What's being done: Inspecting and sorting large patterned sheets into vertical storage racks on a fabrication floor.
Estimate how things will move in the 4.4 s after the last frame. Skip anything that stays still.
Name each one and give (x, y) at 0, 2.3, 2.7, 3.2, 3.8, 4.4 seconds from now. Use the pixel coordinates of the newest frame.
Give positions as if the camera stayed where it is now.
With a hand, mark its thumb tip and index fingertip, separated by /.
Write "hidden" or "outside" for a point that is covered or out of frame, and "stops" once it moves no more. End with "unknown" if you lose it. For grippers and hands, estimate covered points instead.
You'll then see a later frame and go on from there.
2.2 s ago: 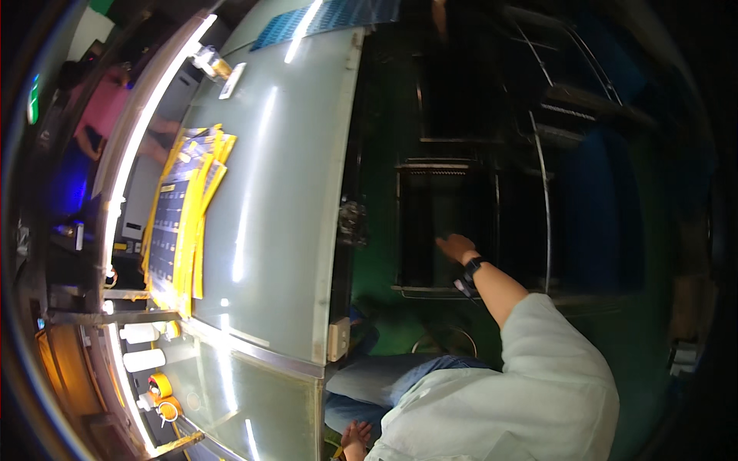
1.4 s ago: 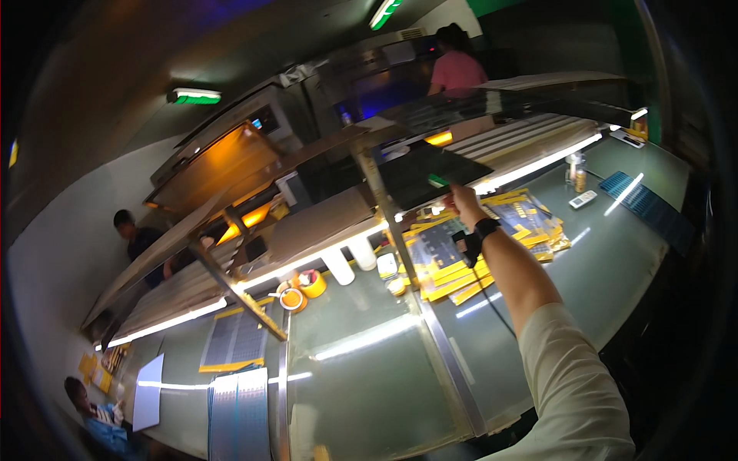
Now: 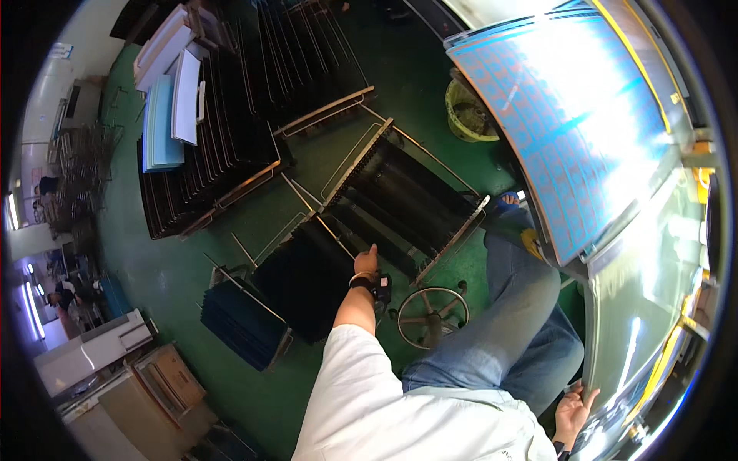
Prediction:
plain blue sheet: (367, 234) (641, 374) (647, 388) stops
clear film with black patterns: hidden (608, 422) (604, 424) (604, 424) (618, 447) (616, 392)
left hand: (373, 243)/(376, 255) (580, 333)/(577, 333) (573, 358)/(554, 357) (599, 401)/(604, 393) (567, 422)/(597, 407) (644, 337)/(638, 348)
right hand: (599, 387)/(583, 381) (552, 431)/(571, 430) (550, 429)/(563, 430) (552, 433)/(563, 434) outside (569, 460)/(573, 457)

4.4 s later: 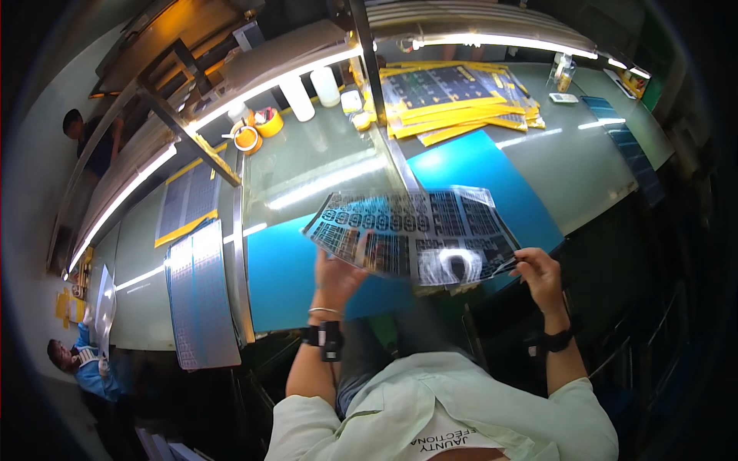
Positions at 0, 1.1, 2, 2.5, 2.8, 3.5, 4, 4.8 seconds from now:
plain blue sheet: (294, 274) (294, 274) (294, 274) (294, 274) (294, 274) (294, 274) (294, 274) (325, 234)
plain blue sheet: (484, 184) (484, 184) (484, 184) (484, 184) (484, 184) (484, 184) (484, 184) (487, 208)
clear film with black patterns: (413, 234) (320, 269) (324, 272) (320, 274) (330, 270) (330, 270) (330, 270) hidden
left hand: (326, 239)/(355, 228) (253, 327)/(254, 328) (271, 334)/(266, 334) (272, 337)/(261, 328) (272, 337)/(274, 324) (275, 256)/(258, 243) (272, 256)/(255, 244) (258, 222)/(253, 220)
right hand: (521, 263)/(519, 256) (415, 299)/(420, 301) (438, 289)/(443, 284) (434, 290)/(433, 274) (407, 232)/(400, 214) (395, 219)/(393, 194) (422, 306)/(415, 263) (540, 256)/(530, 264)

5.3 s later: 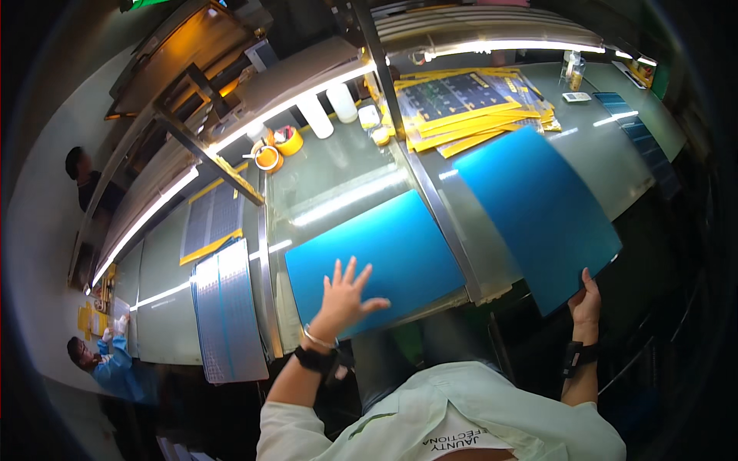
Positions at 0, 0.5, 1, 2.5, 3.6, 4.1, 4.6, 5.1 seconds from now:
plain blue sheet: (375, 263) (363, 264) (348, 262) stops
plain blue sheet: (542, 216) (594, 144) (485, 232) (461, 225) (342, 442) (349, 424) (342, 417) (336, 410)
clear film with black patterns: hidden hidden (481, 238) (528, 207) (424, 230) (438, 206) (433, 212) (431, 209)
left hand: (382, 304)/(364, 266) (386, 311)/(374, 280) (446, 268)/(488, 264) (434, 275)/(433, 266) (354, 432)/(353, 434) (357, 415)/(359, 421) (350, 412)/(351, 417) (337, 406)/(343, 420)
right hand: (586, 268)/(581, 261) (609, 273)/(610, 259) (484, 340)/(483, 321) (613, 198)/(602, 198) (509, 201)/(505, 198) (517, 197)/(514, 196) stops

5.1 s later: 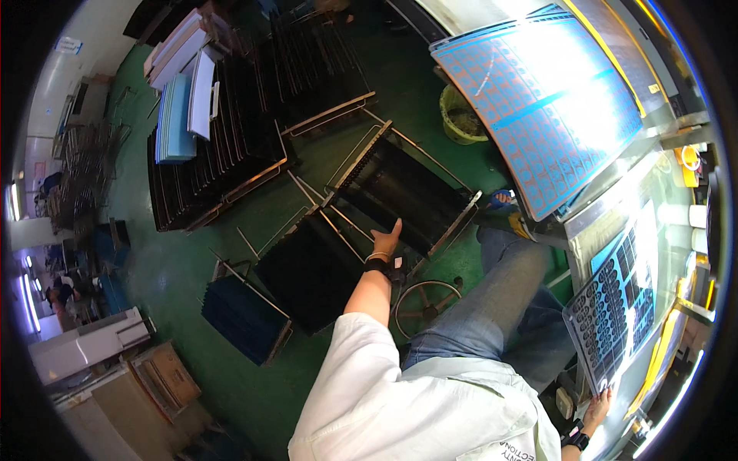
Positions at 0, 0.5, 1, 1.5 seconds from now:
clear film with black patterns: (611, 305) (601, 309) (629, 303) (624, 301)
left hand: (395, 223)/(369, 228) (557, 288)/(546, 283) (592, 251)/(588, 247) (577, 242)/(571, 240)
right hand: (606, 390)/(607, 385) (580, 401)/(584, 398) (591, 382)/(590, 386) (582, 383)/(581, 390)

